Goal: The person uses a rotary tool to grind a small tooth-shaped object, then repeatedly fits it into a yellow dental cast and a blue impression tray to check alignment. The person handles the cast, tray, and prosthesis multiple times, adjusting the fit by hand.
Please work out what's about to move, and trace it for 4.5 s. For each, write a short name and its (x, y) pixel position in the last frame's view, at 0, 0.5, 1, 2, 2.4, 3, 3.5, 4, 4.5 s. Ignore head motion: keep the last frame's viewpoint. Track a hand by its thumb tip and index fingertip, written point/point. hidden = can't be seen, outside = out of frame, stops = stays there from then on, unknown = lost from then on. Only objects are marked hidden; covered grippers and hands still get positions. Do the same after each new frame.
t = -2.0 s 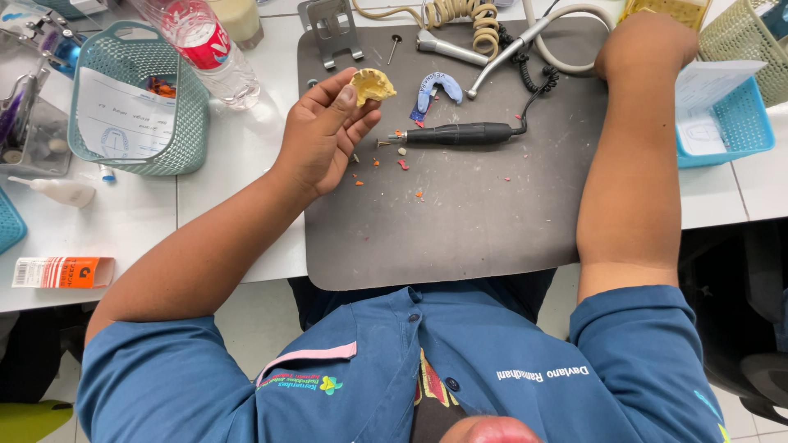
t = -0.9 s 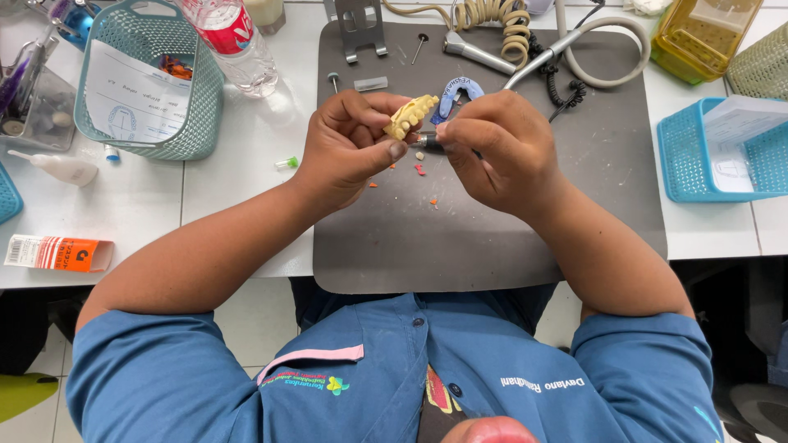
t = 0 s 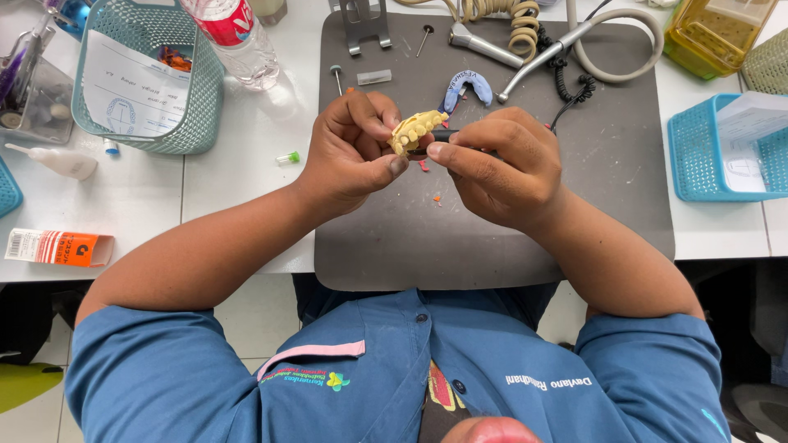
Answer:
yellow dental cast: (417, 130) (420, 135) (422, 139) (421, 145) (419, 147) (420, 148) (427, 155) stops
thin metal carving tool: (422, 153) (422, 150) (421, 154) (421, 160) (421, 160) (420, 161) (422, 170) stops
left hand: (402, 160)/(378, 134) (403, 162)/(381, 136) (404, 168)/(382, 141) (402, 173)/(379, 145) (401, 172)/(380, 147) (404, 175)/(380, 149) (406, 179)/(386, 153) (406, 179)/(384, 154) (407, 181)/(382, 159)
right hand: (443, 142)/(433, 152) (437, 143)/(433, 152) (438, 149)/(430, 156) (434, 154)/(428, 161) (433, 155)/(429, 162) (434, 157)/(433, 162) (437, 160)/(437, 166) (442, 160)/(439, 167) (442, 164)/(436, 171)

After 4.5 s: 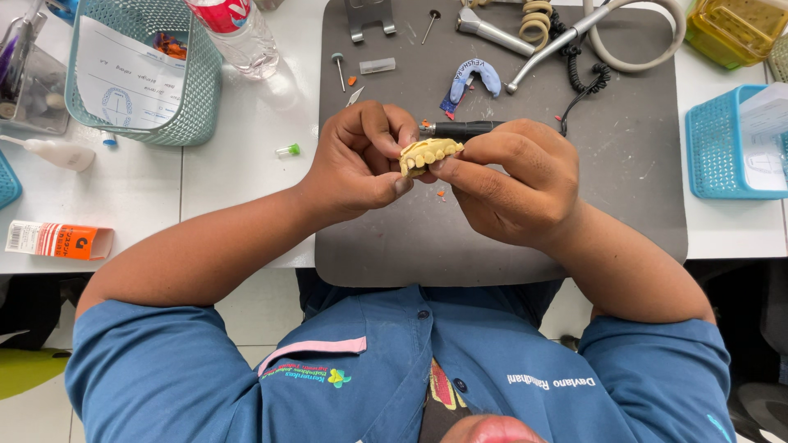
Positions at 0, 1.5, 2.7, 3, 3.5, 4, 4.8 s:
yellow dental cast: (430, 154) (419, 144) (423, 171) (422, 179) (422, 178) (429, 175) (430, 187)
thin metal carving tool: (430, 169) (443, 150) hidden hidden hidden (439, 189) (501, 175)
left hand: (408, 177)/(382, 153) (421, 183)/(434, 109) (424, 204)/(447, 143) (422, 205)/(447, 155) (426, 205)/(454, 150) (424, 213)/(449, 149) (428, 223)/(457, 161)
right hand: (446, 160)/(439, 169) (458, 147)/(461, 142) (434, 187)/(440, 187) (436, 190)/(439, 193) (437, 185)/(440, 187) (440, 189)/(450, 183) (447, 187)/(441, 194)

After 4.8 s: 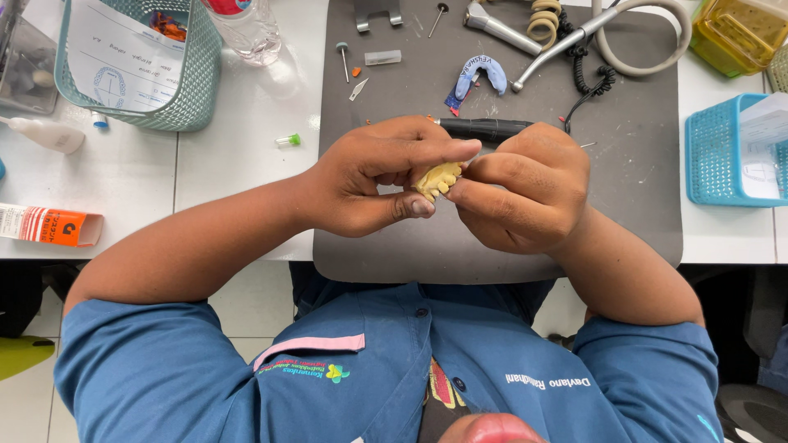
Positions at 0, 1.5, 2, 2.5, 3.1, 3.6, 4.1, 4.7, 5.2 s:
yellow dental cast: (438, 180) (438, 183) (435, 183) (436, 187) (434, 193) (435, 187) (417, 142) (429, 159) (430, 175)
thin metal carving tool: (512, 170) (512, 174) (512, 174) (510, 176) (507, 178) (510, 177) (470, 168) (456, 164) (445, 161)
left hand: (434, 216)/(468, 154) (427, 211)/(466, 158) (427, 213)/(466, 158) (427, 217)/(465, 163) (426, 220)/(462, 171) (429, 220)/(461, 163) (418, 179)/(429, 110) (414, 193)/(444, 129) (427, 213)/(443, 149)
right hand: (455, 180)/(450, 187) (454, 192)/(455, 200) (446, 184)/(454, 196) (444, 188)/(454, 198) (443, 195)/(456, 204) (444, 189)/(450, 200) (469, 156)/(478, 167) (473, 152)/(483, 148) (453, 163)/(446, 162)

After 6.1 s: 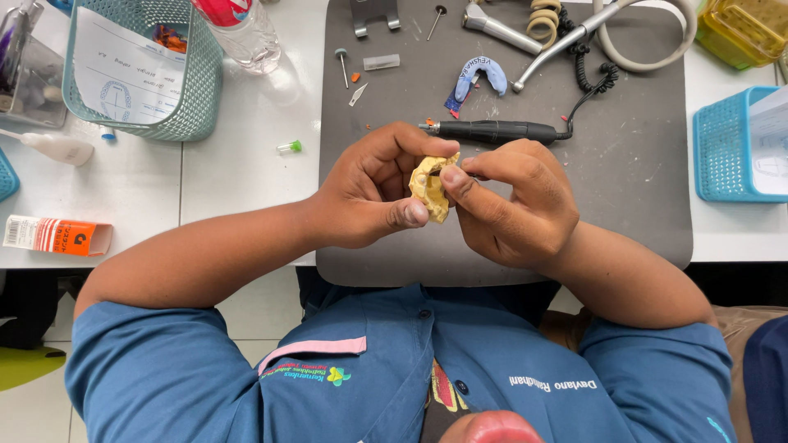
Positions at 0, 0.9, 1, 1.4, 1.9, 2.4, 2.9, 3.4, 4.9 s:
yellow dental cast: (432, 186) (433, 187) (432, 187) (434, 186) (432, 184) (431, 181) (427, 175) (426, 168) (428, 181)
thin metal carving tool: (441, 172) (442, 172) (442, 172) (442, 173) (441, 173) (458, 152) (478, 131) (475, 139) (438, 182)
left hand: (423, 215)/(444, 160) (428, 217)/(446, 163) (428, 216)/(446, 162) (429, 214)/(449, 161) (423, 211)/(449, 160) (427, 216)/(447, 150) (420, 213)/(453, 126) (426, 215)/(436, 124) (438, 228)/(438, 154)
right hand: (464, 180)/(445, 174) (463, 178)/(446, 175) (463, 178)/(446, 175) (463, 175)/(446, 174) (464, 175)/(444, 177) (470, 156)/(466, 160) (487, 138)/(470, 141) (478, 142)/(482, 142) (447, 184)/(444, 177)

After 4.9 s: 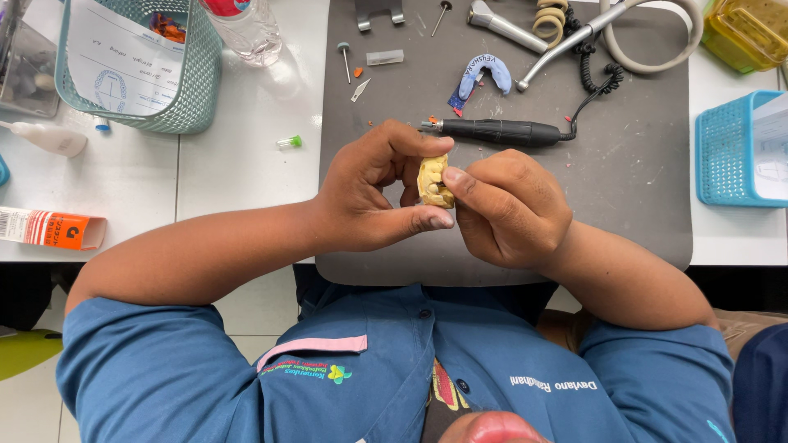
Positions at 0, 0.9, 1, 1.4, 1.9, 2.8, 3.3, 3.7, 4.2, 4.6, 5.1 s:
yellow dental cast: (435, 181) (436, 184) (436, 183) (436, 180) (435, 177) (436, 176) (419, 109) (394, 64) (365, 80) (363, 98) (359, 87)
thin metal carving tool: (445, 182) (438, 186) (436, 185) (431, 181) (426, 180) (412, 187) (524, 91) (585, 135) (562, 287) stops
left hand: (443, 229)/(446, 153) (447, 230)/(443, 156) (449, 229)/(442, 154) (452, 224)/(442, 154) (448, 220)/(439, 150) (444, 218)/(444, 148) (401, 118)/(428, 67) (390, 83)/(396, 34) (363, 82)/(357, 58) (344, 53)/(347, 30) (359, 100)/(347, 68)
right hand: (453, 184)/(451, 177) (459, 184)/(454, 178) (457, 185)/(455, 177) (457, 184)/(457, 171) (455, 183)/(456, 167) (458, 175)/(457, 169) (518, 60)/(519, 52) (546, 62)/(558, 43) (467, 152)/(462, 122) (426, 160)/(420, 151) (420, 157)/(427, 143)

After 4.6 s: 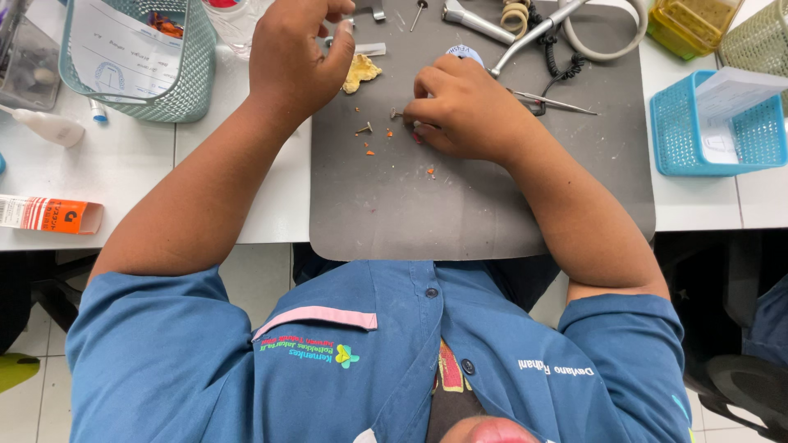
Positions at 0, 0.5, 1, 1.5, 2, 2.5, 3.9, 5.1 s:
yellow dental cast: (359, 73) (356, 63) (369, 55) (381, 44) (395, 49) (410, 89) (416, 100) (414, 96)
small tooth prosthesis: (421, 113) (427, 102) (435, 88) (439, 73) (437, 77) (424, 107) (430, 118) (431, 111)
left hand: (342, 32)/(346, 10) (355, 80)/(343, 52) (371, 70)/(374, 42) (387, 61)/(399, 22) (400, 65)/(412, 10) (415, 125)/(436, 49) (425, 139)/(441, 61) (427, 134)/(433, 72)
right hand: (418, 129)/(413, 119) (414, 121)/(420, 107) (438, 82)/(433, 68) (444, 78)/(441, 48) (443, 78)/(452, 37) (430, 108)/(436, 54) (438, 114)/(446, 62) (441, 105)/(463, 62)

